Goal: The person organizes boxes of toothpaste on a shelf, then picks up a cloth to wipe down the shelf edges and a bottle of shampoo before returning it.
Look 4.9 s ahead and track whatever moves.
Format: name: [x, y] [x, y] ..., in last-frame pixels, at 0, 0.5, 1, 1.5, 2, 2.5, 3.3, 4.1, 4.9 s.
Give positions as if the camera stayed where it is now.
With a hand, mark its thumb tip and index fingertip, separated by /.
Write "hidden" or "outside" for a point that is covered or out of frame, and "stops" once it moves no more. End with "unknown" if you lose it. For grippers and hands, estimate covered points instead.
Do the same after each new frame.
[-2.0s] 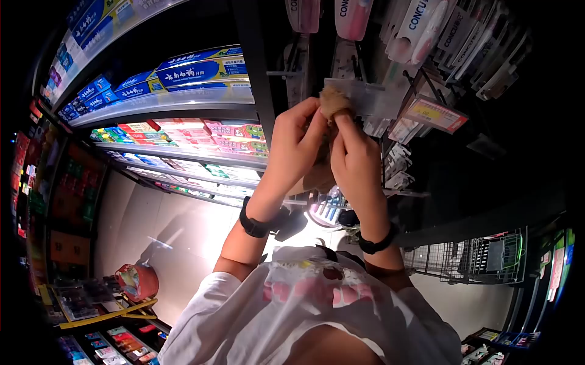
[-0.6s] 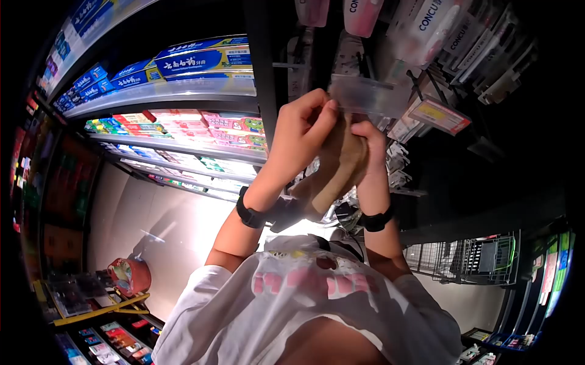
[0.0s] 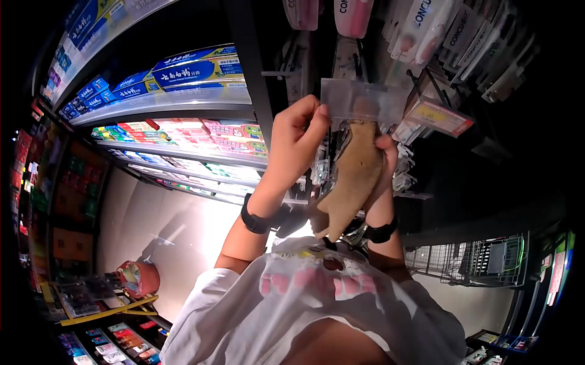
tan cleaning cloth: [352, 178] [354, 170] [286, 181] [260, 136] [265, 129] [251, 137] [175, 228] [115, 286] [108, 353]
left hand: [326, 105]/[320, 122] [338, 141]/[340, 131] [261, 170]/[261, 177] [246, 109]/[234, 105] [254, 107]/[243, 107] [239, 114]/[229, 115] [147, 193]/[145, 193] [95, 286]/[95, 285] [110, 355]/[110, 353]
right hand: [378, 139]/[352, 107] [361, 158]/[351, 129] [302, 182]/[296, 166] [265, 121]/[273, 99] [273, 113]/[275, 102] [263, 120]/[277, 96] [164, 196]/[158, 185] [130, 287]/[130, 288] [104, 349]/[107, 349]

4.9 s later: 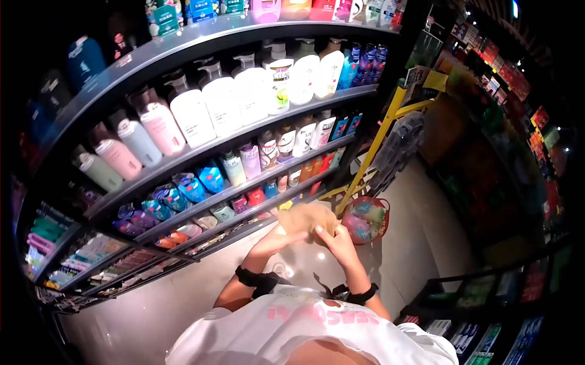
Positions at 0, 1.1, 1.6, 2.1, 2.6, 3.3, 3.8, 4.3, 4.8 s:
tan cleaning cloth: [308, 221] [302, 77] [303, 92] [305, 92] [270, 105] [292, 123] [292, 128] [299, 131] [316, 133]
pale green pump shampoo bottle: [304, 76] [304, 76] [304, 76] [304, 76] [300, 81] [295, 87] [297, 91] [295, 87] [308, 79]
left hand: [301, 225]/[307, 212] [306, 91]/[296, 77] [306, 103]/[302, 97] [304, 90]/[301, 94] [275, 104]/[259, 100] [285, 117]/[283, 109] [292, 121]/[291, 106] [300, 120]/[298, 111] [318, 122]/[316, 115]
right hand: [319, 225]/[315, 223] [304, 84]/[300, 75] [308, 98]/[302, 82] [318, 101]/[311, 99] [288, 70]/[286, 64] [280, 65]/[281, 59] [280, 69]/[284, 63] [289, 87]/[299, 84] [313, 85]/[318, 67]

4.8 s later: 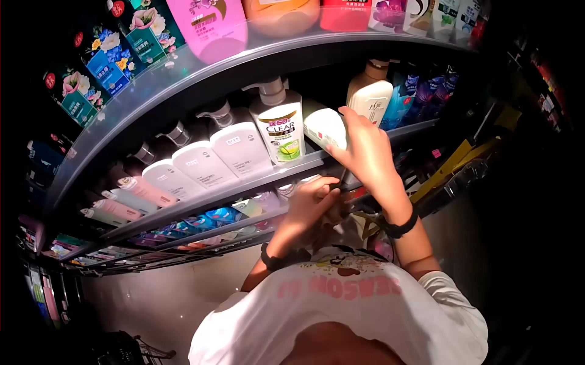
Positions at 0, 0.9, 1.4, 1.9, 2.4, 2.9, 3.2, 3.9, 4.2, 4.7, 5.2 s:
tan cleaning cloth: [331, 208] [383, 217] [316, 183] [310, 198] [317, 177] [330, 169] [332, 171] [334, 165] [342, 172] [383, 172] [389, 146]
pale green pump shampoo bottle: [326, 130] [373, 157] [351, 144] [339, 110] [326, 113] [332, 108] [332, 112] [325, 116] stops
left hand: [336, 193]/[337, 178] [388, 198]/[383, 175] [337, 179]/[324, 147] [310, 171]/[306, 148] [318, 165]/[314, 137] [331, 141]/[313, 100] [328, 134]/[313, 98] [332, 142]/[325, 117] [356, 174]/[346, 152] [368, 169]/[373, 153] [385, 163]/[390, 147]
right hand: [333, 143]/[344, 110] [388, 188]/[401, 154] [361, 168]/[374, 102] [347, 121]/[355, 84] [331, 118]/[334, 87] [335, 113]/[349, 91] [334, 120]/[348, 91] [351, 137]/[355, 107] [349, 182]/[347, 153] [393, 164]/[399, 156] [390, 155]/[395, 138]

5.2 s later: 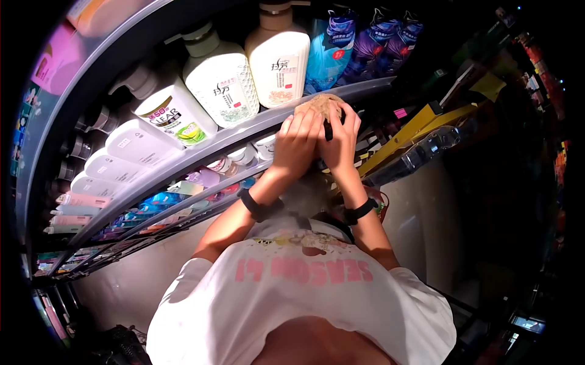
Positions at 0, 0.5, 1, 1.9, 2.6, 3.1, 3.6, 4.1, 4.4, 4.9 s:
tan cleaning cloth: [323, 111] [376, 93] [334, 105] [177, 180] [101, 230] [85, 243] [79, 247] [83, 244] [81, 246] [79, 252]
left hand: [317, 132]/[321, 113] [370, 112]/[373, 94] [325, 131]/[328, 108] [172, 195]/[165, 181] [99, 239]/[93, 230] [83, 251]/[77, 244] [81, 254]/[73, 248] [84, 249]/[77, 244] [80, 252]/[74, 246] [81, 257]/[75, 250]
right hand: [325, 122]/[331, 101] [382, 92]/[382, 88] [343, 114]/[338, 98] [193, 178]/[183, 163] [110, 228]/[100, 222] [101, 253]/[84, 233] [90, 252]/[77, 241] [91, 248]/[81, 237] [87, 248]/[80, 237] [81, 252]/[77, 244]

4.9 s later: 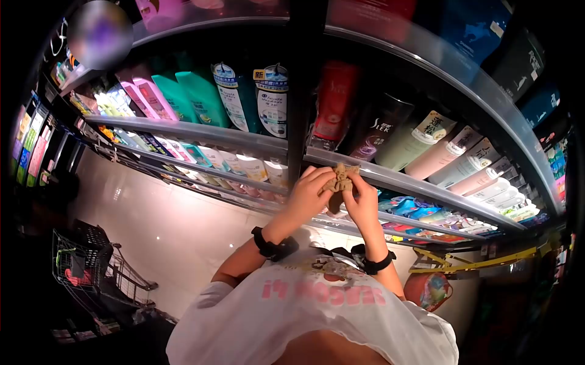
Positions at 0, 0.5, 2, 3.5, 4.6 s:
tan cleaning cloth: [341, 182] [325, 174] [339, 174] [337, 179] [314, 169]
red SLEK shampoo bottle: [335, 102] [329, 112] [336, 109] [330, 121] [334, 109]
left hand: [326, 188]/[331, 171] [320, 170]/[318, 133] [340, 155]/[322, 110] [334, 172]/[327, 129] [311, 166]/[311, 142]
right hand: [345, 185]/[345, 169] [342, 116]/[338, 82] unknown

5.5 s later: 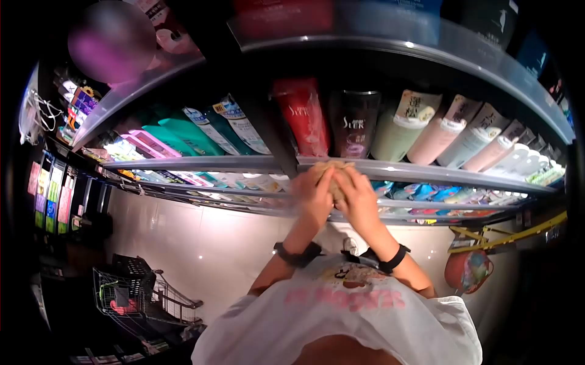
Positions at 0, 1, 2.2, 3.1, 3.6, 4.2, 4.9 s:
tan cleaning cloth: [331, 178] [388, 182] [377, 176] [412, 178] [487, 185] [418, 181] [312, 175]
left hand: [324, 188]/[329, 166] [374, 198]/[387, 176] [364, 194]/[374, 175] [413, 196]/[415, 176] [483, 204]/[491, 185] [405, 202]/[415, 176] [300, 184]/[309, 169]
right hand: [341, 194]/[336, 171] [392, 193]/[395, 174] [373, 192]/[384, 168] [418, 192]/[422, 174] [485, 195]/[492, 182] [413, 191]/[421, 172] [314, 191]/[316, 171]

